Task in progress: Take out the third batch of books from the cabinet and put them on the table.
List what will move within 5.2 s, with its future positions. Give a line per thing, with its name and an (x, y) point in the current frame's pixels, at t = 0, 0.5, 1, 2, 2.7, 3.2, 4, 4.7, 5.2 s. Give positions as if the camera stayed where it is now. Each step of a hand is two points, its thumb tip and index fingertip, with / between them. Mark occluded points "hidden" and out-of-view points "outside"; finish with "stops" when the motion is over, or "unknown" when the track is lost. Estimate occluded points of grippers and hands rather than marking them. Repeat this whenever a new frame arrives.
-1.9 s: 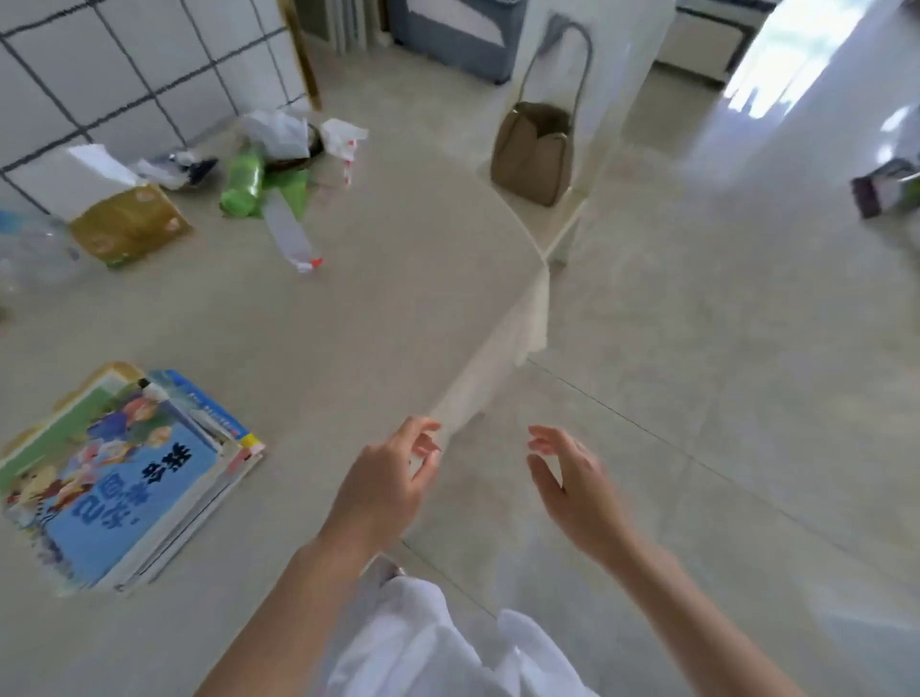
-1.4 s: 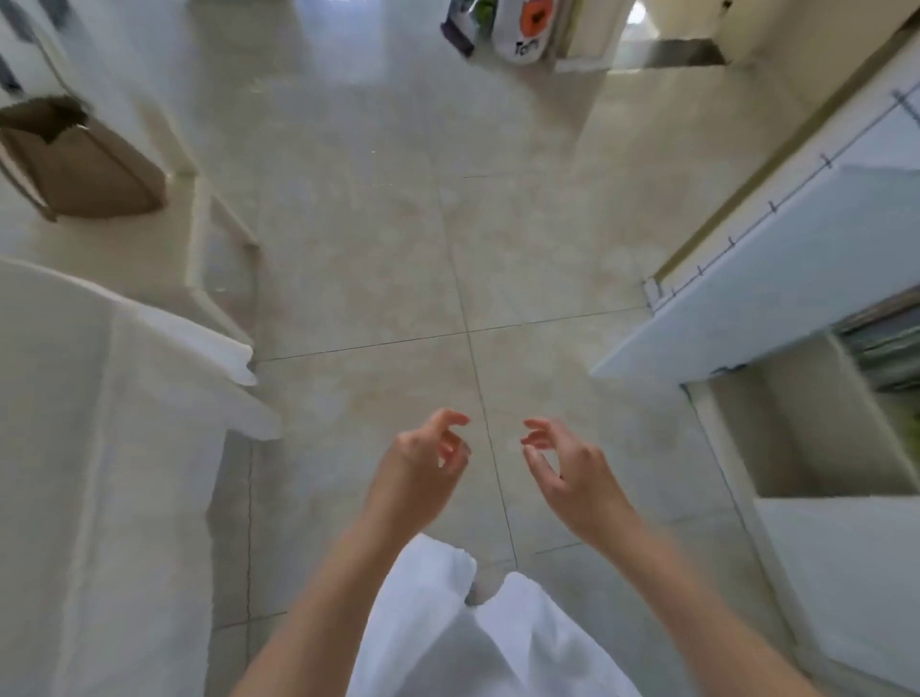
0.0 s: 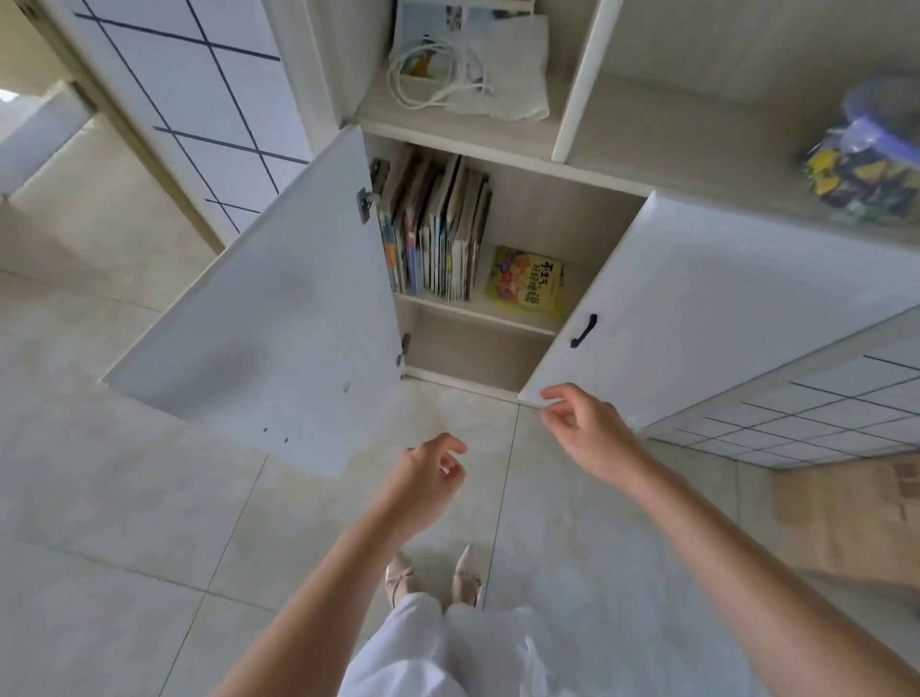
stack of books with yellow cover: (467, 241) (467, 241) (467, 241) (467, 241) (472, 224) stops
left hand: (458, 464)/(467, 450) (469, 333)/(474, 327) (481, 290)/(484, 275) (474, 270)/(481, 239) (458, 280)/(458, 252) (464, 283)/(461, 255) (463, 279)/(448, 253) (494, 269)/(467, 256) (491, 283)/(466, 264)
right hand: (546, 410)/(542, 397) (531, 310)/(525, 306) (521, 290)/(523, 298) (530, 288)/(536, 290) (481, 241)/(487, 242) (460, 237)/(470, 243) (454, 223)/(459, 233) (447, 234)/(480, 215) (451, 223)/(476, 212)

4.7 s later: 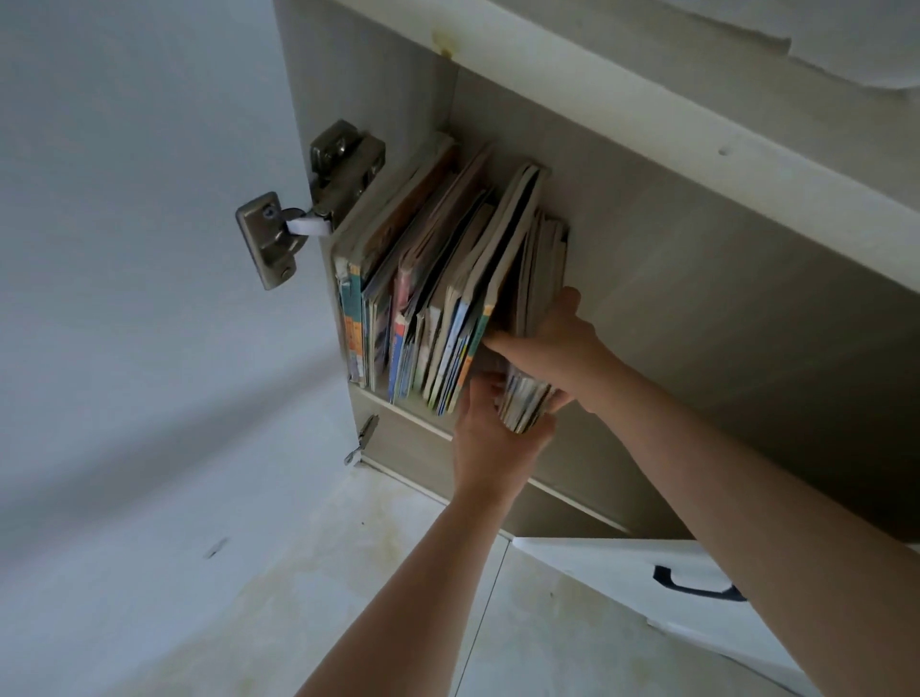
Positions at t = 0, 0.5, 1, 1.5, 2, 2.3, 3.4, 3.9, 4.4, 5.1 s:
stack of books with yellow cover: (538, 316) (529, 322) (527, 323) (535, 327) (539, 327) (544, 329) (538, 385) (491, 390) (485, 393) (504, 552)
left hand: (552, 418)/(504, 375) (536, 434)/(496, 384) (549, 443)/(493, 366) (549, 444)/(501, 376) (555, 444)/(501, 375) (557, 442)/(509, 375) (548, 527)/(513, 421) (485, 458)/(472, 450) (480, 462)/(462, 469) (473, 586)/(465, 535)
right hand: (478, 332)/(548, 304) (491, 315)/(540, 295) (508, 326)/(543, 294) (529, 331)/(550, 295) (531, 335)/(551, 295) (539, 348)/(557, 298) (509, 409)/(538, 370) (502, 401)/(519, 371) (539, 394)/(530, 343) (557, 472)/(551, 436)

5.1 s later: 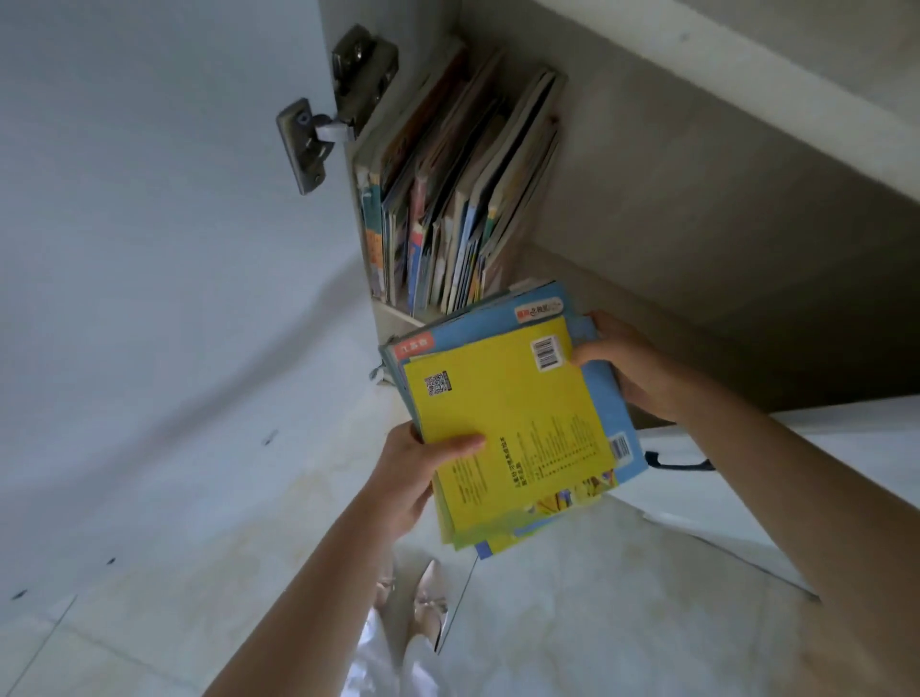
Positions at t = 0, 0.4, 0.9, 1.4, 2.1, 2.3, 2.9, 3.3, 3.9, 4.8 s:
stack of books with yellow cover: (510, 420) (496, 479) outside hidden hidden hidden hidden hidden hidden hidden
left hand: (486, 450)/(479, 417) (459, 504)/(403, 435) outside/(132, 555) unknown
right hand: (559, 365)/(555, 336) (559, 474)/(594, 397) outside/(562, 550) unknown

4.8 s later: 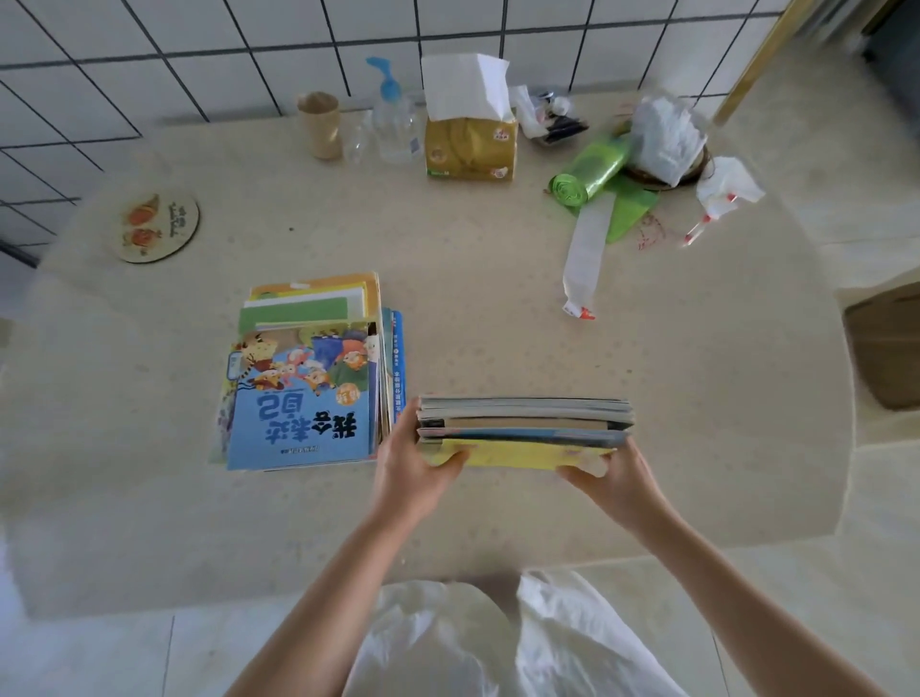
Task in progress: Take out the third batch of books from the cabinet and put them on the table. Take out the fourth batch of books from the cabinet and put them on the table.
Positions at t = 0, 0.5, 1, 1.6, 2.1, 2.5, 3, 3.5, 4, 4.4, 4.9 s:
stack of books with yellow cover: (523, 431) (524, 436) (533, 410) (386, 362) (316, 387) (323, 387) (325, 383) (310, 381) (304, 382) (304, 382) hidden
left hand: (472, 451)/(449, 401) (476, 463)/(447, 395) (466, 439)/(452, 403) (298, 389)/(259, 338) (236, 383)/(223, 362) (239, 387)/(226, 358) (236, 379)/(225, 353) (219, 376)/(186, 323) (481, 463)/(501, 432) outside outside
right hand: (558, 471)/(569, 438) (558, 468)/(569, 431) (574, 438)/(577, 406) (428, 365)/(430, 313) (335, 382)/(339, 367) (349, 381)/(344, 370) (335, 378)/(342, 347) (368, 389)/(393, 344) (551, 548)/(574, 502) outside outside

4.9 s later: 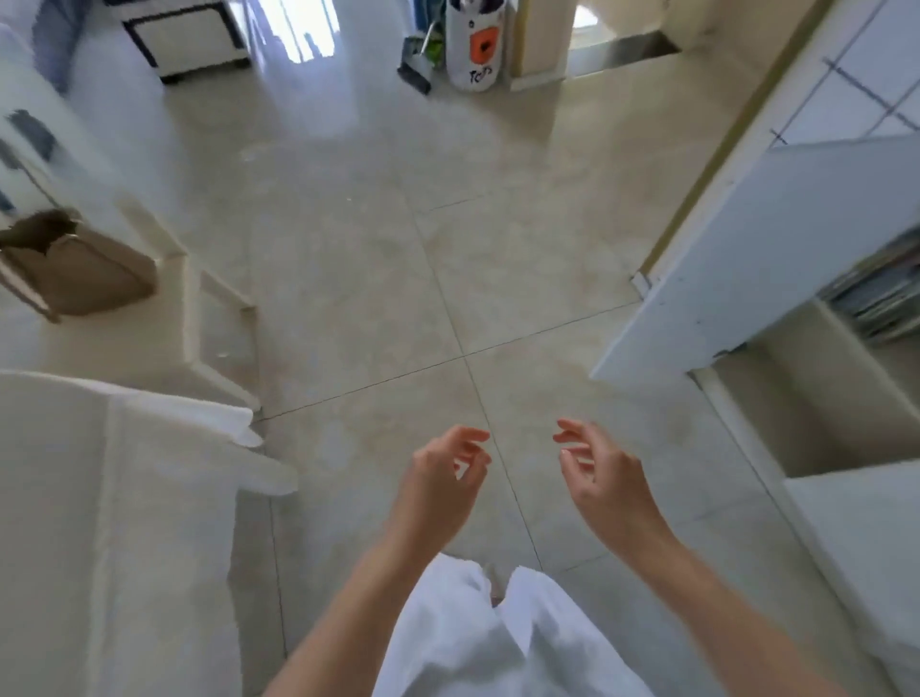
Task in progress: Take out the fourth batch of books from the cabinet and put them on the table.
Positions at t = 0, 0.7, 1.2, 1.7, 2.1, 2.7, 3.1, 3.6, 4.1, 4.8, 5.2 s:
stack of books with brown frog cover: (884, 309) (884, 309) (884, 309) (884, 309) outside outside outside outside outside (885, 344) (878, 353)
left hand: (480, 455)/(491, 442) (821, 323)/(837, 322) outside outside outside outside outside outside outside outside/(898, 311) (910, 332)/(904, 299)
right hand: (567, 452)/(557, 426) (914, 345)/(913, 327) outside outside outside outside outside outside outside outside outside

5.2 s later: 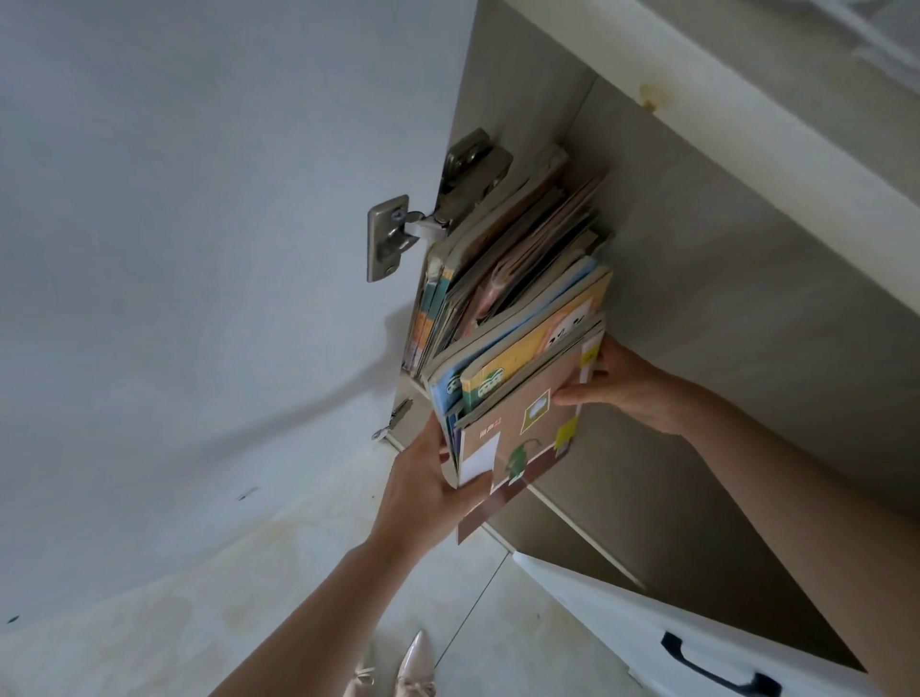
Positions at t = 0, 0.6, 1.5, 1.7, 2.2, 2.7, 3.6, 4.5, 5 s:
stack of books with brown frog cover: (520, 395) (529, 391) (514, 571) outside hidden hidden hidden hidden hidden
left hand: (499, 473)/(473, 403) (495, 459)/(489, 401) (447, 677)/(423, 570) outside unknown
right hand: (552, 403)/(547, 335) (561, 399)/(552, 340) (575, 587)/(576, 487) outside/(585, 602) unknown

